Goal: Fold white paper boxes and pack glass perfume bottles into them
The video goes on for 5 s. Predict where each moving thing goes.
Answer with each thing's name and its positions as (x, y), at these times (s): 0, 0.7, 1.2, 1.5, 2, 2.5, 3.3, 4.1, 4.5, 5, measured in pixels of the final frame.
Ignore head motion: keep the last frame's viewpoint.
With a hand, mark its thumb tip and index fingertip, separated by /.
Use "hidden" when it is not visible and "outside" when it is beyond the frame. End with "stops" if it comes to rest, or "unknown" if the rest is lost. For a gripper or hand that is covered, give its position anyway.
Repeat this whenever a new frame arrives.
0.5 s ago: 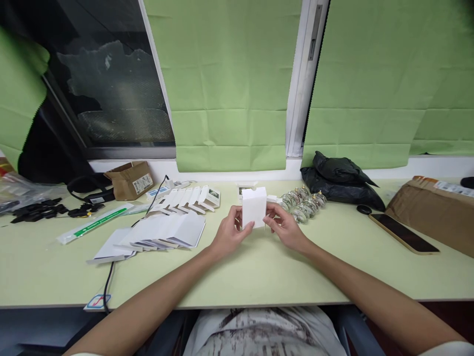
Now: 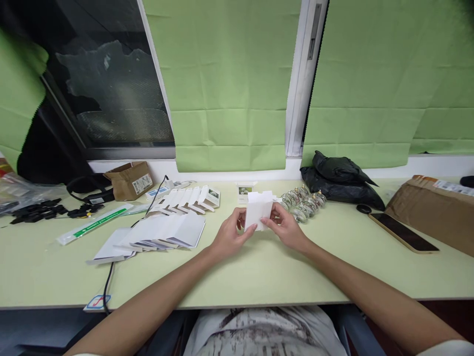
plain white paper box insert: (258, 211) (256, 208) (255, 209) (253, 211) (259, 211) (266, 203) (275, 194) stops
left hand: (255, 226)/(250, 214) (263, 231)/(259, 228) (263, 230)/(258, 229) (265, 239)/(260, 240) (257, 229)/(255, 232) (238, 206)/(238, 209) (241, 209)/(238, 211) (247, 213)/(247, 215) (237, 208)/(233, 207) (247, 195)/(231, 177)
right hand: (264, 219)/(263, 213) (263, 221)/(268, 221) (262, 224)/(267, 223) (261, 232)/(269, 227) (266, 218)/(276, 218) (274, 207)/(282, 212) (282, 200)/(287, 205) (282, 201)/(287, 205) (282, 201)/(286, 205) (281, 201)/(284, 202)

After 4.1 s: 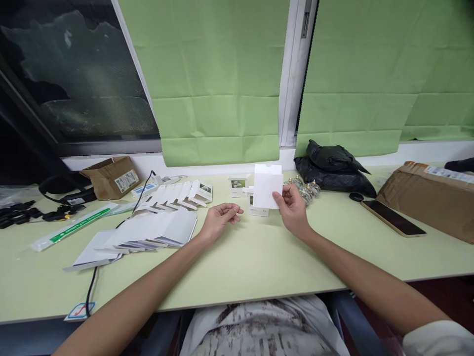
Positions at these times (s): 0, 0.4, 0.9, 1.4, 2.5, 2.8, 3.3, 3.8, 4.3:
plain white paper box insert: (267, 187) (267, 187) (266, 188) (265, 190) (275, 183) (275, 181) (258, 201) (255, 207) (254, 209)
white paper box with green picture: (238, 186) (238, 186) (238, 186) (237, 185) (242, 215) (246, 216) (247, 220) stops
left hand: (240, 208)/(240, 209) (230, 202)/(225, 202) (240, 188)/(222, 170) (236, 183)/(229, 179) (232, 217)/(233, 197) (235, 218)/(237, 203) stops
right hand: (276, 193)/(281, 197) (275, 193)/(280, 197) (274, 194)/(277, 194) (274, 193)/(276, 195) (282, 191)/(285, 192) (281, 193)/(285, 191) (265, 208)/(266, 201) (263, 213)/(259, 209) (263, 214)/(257, 209)

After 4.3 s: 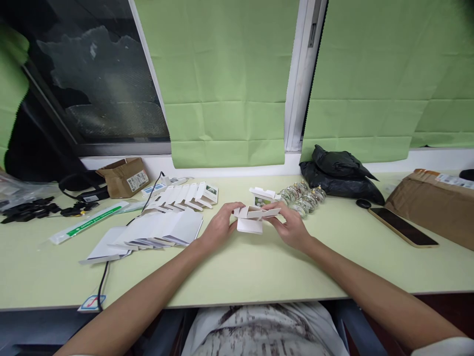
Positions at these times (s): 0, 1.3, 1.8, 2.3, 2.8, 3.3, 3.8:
left hand: (239, 220)/(242, 206) (241, 220)/(242, 205) (241, 221)/(243, 206) (243, 222)/(246, 208) (243, 222)/(245, 207) (241, 227)/(257, 223) (238, 224)/(253, 220)
right hand: (268, 217)/(263, 212) (270, 212)/(269, 206) (267, 217)/(268, 204) (268, 220)/(268, 210) (265, 224)/(265, 210) (265, 221)/(262, 213) (265, 221)/(257, 215)

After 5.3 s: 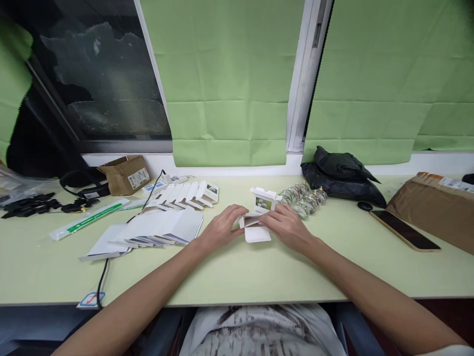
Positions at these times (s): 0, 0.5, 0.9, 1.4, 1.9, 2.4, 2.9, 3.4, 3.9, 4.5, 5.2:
white paper box with green picture: (255, 226) (254, 227) (251, 231) (251, 230) (249, 228) (250, 228) (249, 229) (250, 230) (250, 222) (234, 208) (232, 206)
left hand: (246, 227)/(249, 213) (245, 232)/(251, 213) (248, 239)/(254, 213) (250, 243)/(253, 218) (250, 239)/(252, 217) (248, 238)/(251, 216) (247, 232)/(253, 214) (248, 234)/(254, 215) (250, 232)/(251, 218) (239, 212)/(232, 206) (237, 210)/(228, 202)
right hand: (266, 221)/(262, 224) (266, 221)/(261, 223) (262, 227)/(258, 227) (264, 223)/(257, 221) (259, 232)/(256, 220) (261, 229)/(261, 227) (262, 228)/(260, 227) (261, 226)/(258, 227) (268, 219)/(258, 208) (277, 207)/(277, 194) (269, 209)/(272, 204)

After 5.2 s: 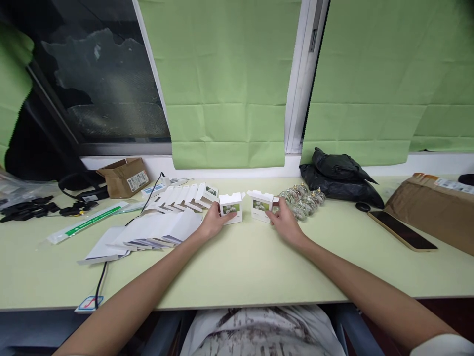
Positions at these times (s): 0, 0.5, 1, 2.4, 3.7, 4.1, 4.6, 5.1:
clear glass perfume bottle: (299, 212) (299, 212) (299, 212) hidden (295, 212) (293, 214) (259, 231) (258, 231)
left hand: (237, 212)/(228, 204) (229, 209)/(220, 210) (225, 209)/(222, 200) (222, 203)/(212, 190) (239, 220)/(243, 215) (240, 219)/(243, 215) (249, 229)/(249, 220) (253, 236)/(251, 228)
right hand: (268, 211)/(271, 205) (266, 210)/(266, 205) (265, 208)/(266, 202) (284, 199)/(279, 197) (297, 199)/(300, 200) (290, 194)/(293, 198) (260, 219)/(263, 223) (256, 220)/(261, 223)

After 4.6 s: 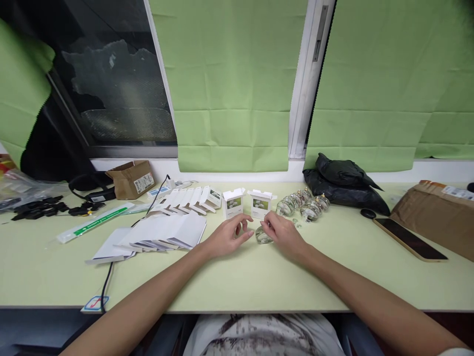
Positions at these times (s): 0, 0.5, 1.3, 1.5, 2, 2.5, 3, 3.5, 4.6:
clear glass perfume bottle: (264, 235) (262, 235) (252, 232) stops
left hand: (252, 233)/(253, 224) (257, 240)/(254, 232) (257, 238)/(256, 231) (256, 236)/(254, 232) (255, 237)/(252, 232) (254, 237)/(250, 234) stops
right hand: (264, 223)/(266, 228) (260, 224)/(264, 227) (259, 230)/(257, 225) (259, 232)/(258, 226) (264, 225)/(264, 221) (291, 211)/(294, 213) (287, 212)/(295, 217) (300, 215)/(298, 213) (294, 212)/(294, 212)

